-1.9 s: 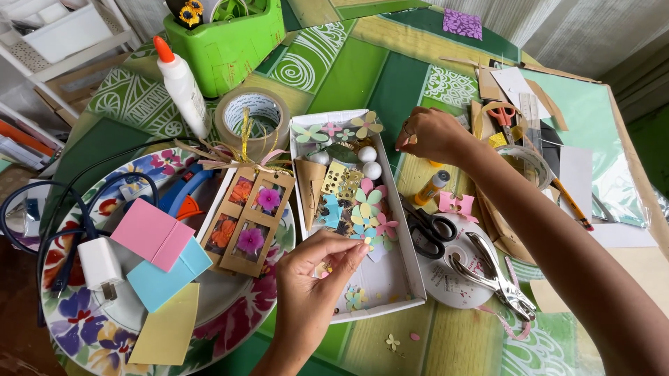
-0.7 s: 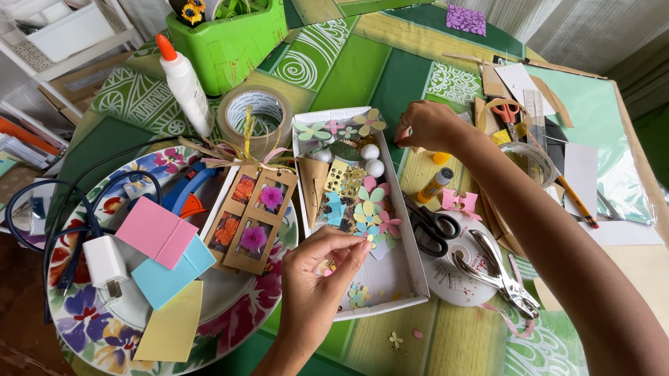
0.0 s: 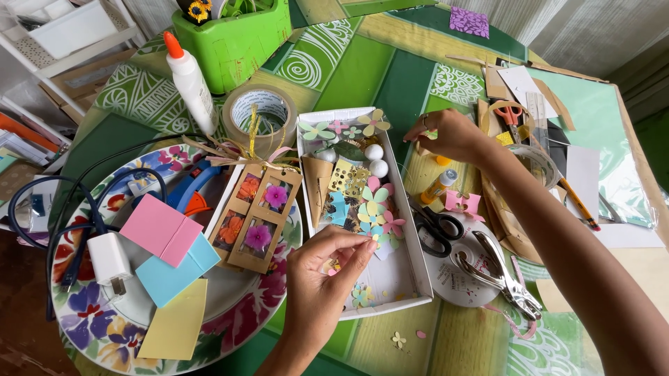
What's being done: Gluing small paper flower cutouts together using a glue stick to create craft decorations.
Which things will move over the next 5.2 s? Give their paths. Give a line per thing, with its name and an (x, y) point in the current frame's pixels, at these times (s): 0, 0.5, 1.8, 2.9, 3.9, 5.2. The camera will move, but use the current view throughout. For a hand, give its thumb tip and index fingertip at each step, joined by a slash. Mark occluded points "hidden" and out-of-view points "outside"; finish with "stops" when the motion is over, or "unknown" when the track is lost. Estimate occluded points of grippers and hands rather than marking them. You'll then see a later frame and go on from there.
tiny pale yellow paper flower: (375, 238) (376, 238) (369, 234) (427, 284) (422, 285) (404, 266)
left hand: (373, 246)/(375, 246) (373, 246)/(375, 248) (368, 241)/(370, 244) (436, 308)/(441, 298) (425, 303)/(422, 307) (404, 280)/(407, 278)
right hand: (418, 139)/(403, 138) (427, 135)/(417, 135) (407, 148)/(402, 142) (441, 312)/(445, 308) (435, 323)/(436, 305) (489, 222)/(493, 198)

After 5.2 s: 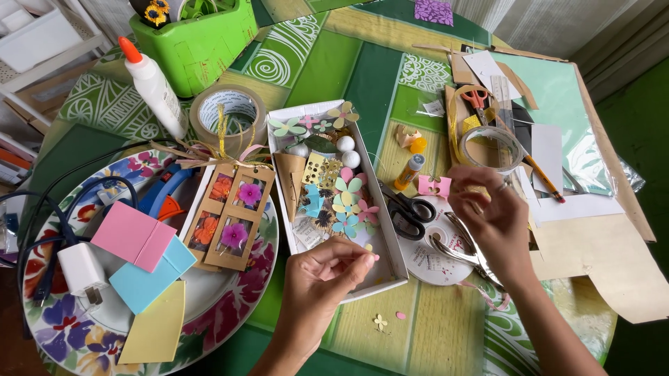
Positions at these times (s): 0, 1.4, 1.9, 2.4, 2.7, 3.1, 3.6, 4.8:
glue stick with yellow base: (409, 172) (431, 283) (433, 284) (433, 287) (463, 260) (442, 157) (408, 159) (407, 160)
tiny pale yellow paper flower: (369, 249) (371, 250) (381, 254) (382, 257) (384, 257) (381, 254) stops
left hand: (369, 261)/(374, 259) (374, 265)/(377, 261) (383, 272)/(389, 265) (384, 272)/(388, 267) (385, 275)/(388, 271) (383, 272)/(388, 266) (383, 270)/(389, 265) (384, 270)/(395, 262)
right hand: (451, 200)/(452, 177) (407, 298)/(424, 268) (411, 298)/(426, 269) (411, 298)/(422, 273) (447, 269)/(469, 250) (431, 172)/(435, 151) (404, 171)/(406, 161) (410, 257)/(410, 255)

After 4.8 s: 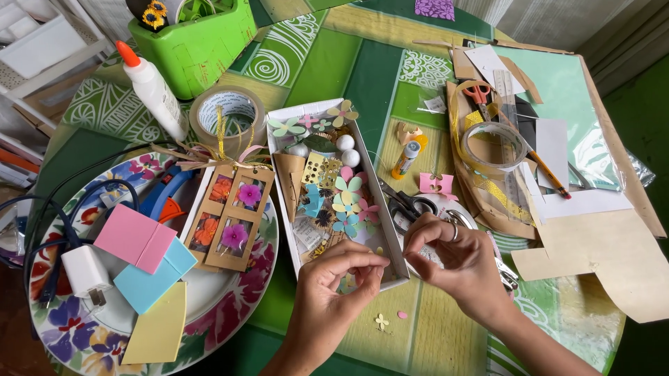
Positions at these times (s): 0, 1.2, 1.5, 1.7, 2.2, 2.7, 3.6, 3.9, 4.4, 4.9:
tiny pale yellow paper flower: (379, 252) (387, 264) stops
left hand: (381, 273)/(393, 264) (380, 270)/(390, 267) (383, 273)/(392, 276) (385, 274)/(393, 275) (383, 274)/(392, 275) (377, 268)/(385, 269) (385, 276)/(390, 273) (384, 272)/(388, 273) (387, 275)/(389, 270) (377, 265)/(392, 248)
right hand: (408, 259)/(408, 257) (393, 276)/(397, 270) (395, 274)/(399, 269) (392, 274)/(400, 272) (387, 283)/(396, 273) (392, 276)/(390, 264) (398, 281)/(398, 250) stops

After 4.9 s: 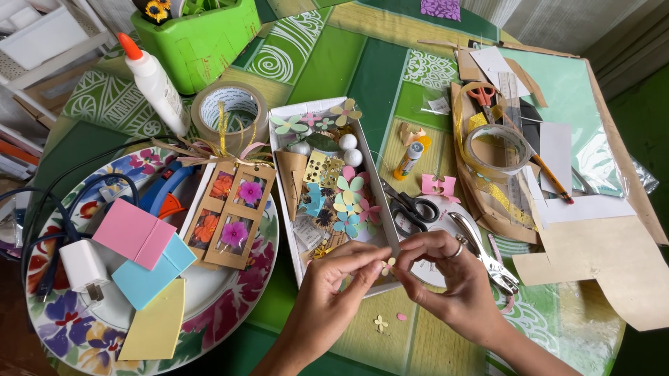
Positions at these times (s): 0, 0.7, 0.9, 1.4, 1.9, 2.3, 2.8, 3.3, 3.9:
tiny pale yellow paper flower: (388, 266) (360, 259) (356, 260) (361, 260) (348, 263) stops
blue paper flower: (347, 223) (347, 223) (347, 223) (347, 223) (347, 223) (339, 208) (341, 207) (352, 225) (352, 225)
large mint green paper flower: (350, 190) (350, 190) (350, 190) (350, 190) (350, 190) (350, 190) (350, 190) (345, 192) (337, 195)
left hand: (381, 266)/(396, 249) (309, 252)/(320, 233) (316, 263)/(329, 254) (310, 238)/(317, 220) (316, 225)/(317, 212) (322, 225)/(321, 214) (320, 223)/(316, 219) (319, 221)/(316, 213) (321, 223)/(319, 213)
right hand: (400, 281)/(403, 251) (369, 265)/(364, 243) (369, 268)/(367, 248) (373, 267)/(367, 258) (377, 231)/(363, 214) (343, 215)/(328, 194) (357, 218)/(343, 194) (351, 184)/(350, 182) (351, 194)/(331, 179)

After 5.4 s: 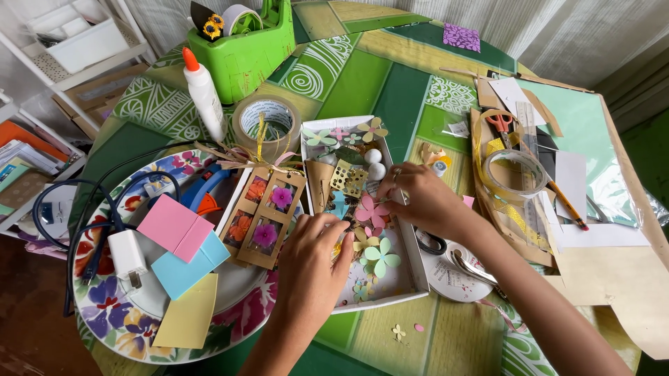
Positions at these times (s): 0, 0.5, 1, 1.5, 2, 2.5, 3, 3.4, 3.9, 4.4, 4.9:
gold sequin sheet: (349, 179) (349, 179) (349, 179) (349, 179) (349, 179) (394, 181) (376, 218) stops
large pink paper flower: (371, 211) (372, 211) (388, 186) (370, 221) (384, 246) stops
light blue paper flower: hidden hidden hidden hidden (340, 195) (340, 195) (353, 179) (357, 203) (363, 239) stops
left hand: (348, 236)/(346, 227) (349, 235)/(346, 228) (344, 233)/(344, 220) (343, 253)/(341, 227) (337, 247)/(335, 220) (339, 256)/(344, 234) (342, 247)/(330, 202) (343, 248)/(339, 210) (343, 244)/(334, 200) (334, 239)/(328, 197) (313, 239)/(322, 232)
right hand: (382, 206)/(380, 202) (376, 220)/(388, 207) (387, 190)/(386, 185) (370, 220)/(361, 213) (376, 213)/(376, 202) (397, 203)/(382, 192) (379, 202)/(363, 193) (400, 216)/(381, 203) (389, 201)/(371, 199) (353, 188)/(356, 191) (352, 203)/(349, 201)

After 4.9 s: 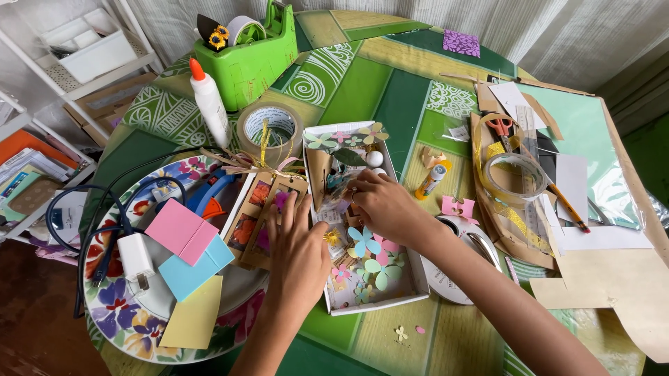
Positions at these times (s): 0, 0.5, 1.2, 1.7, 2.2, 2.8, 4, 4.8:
black-handled scissors: (432, 240) (432, 240) (432, 240) (432, 240) (432, 240) (433, 227) (493, 216) (507, 215)
large yellow paper flower: hidden hidden hidden hidden hidden (354, 253) (346, 247) (355, 235)
left hand: (317, 241)/(325, 234) (321, 243)/(327, 240) (353, 254)/(353, 258) (348, 255)/(345, 260) (338, 291)/(339, 290) (341, 254)/(347, 255) (344, 260)/(353, 253) (357, 251)/(351, 248)
right hand: (355, 205)/(352, 204) (396, 206)/(369, 208) (386, 237)/(372, 229) (431, 223)/(403, 215) (497, 226)/(482, 211) (424, 237)/(444, 232) (476, 232)/(482, 211) (475, 220)/(486, 213)

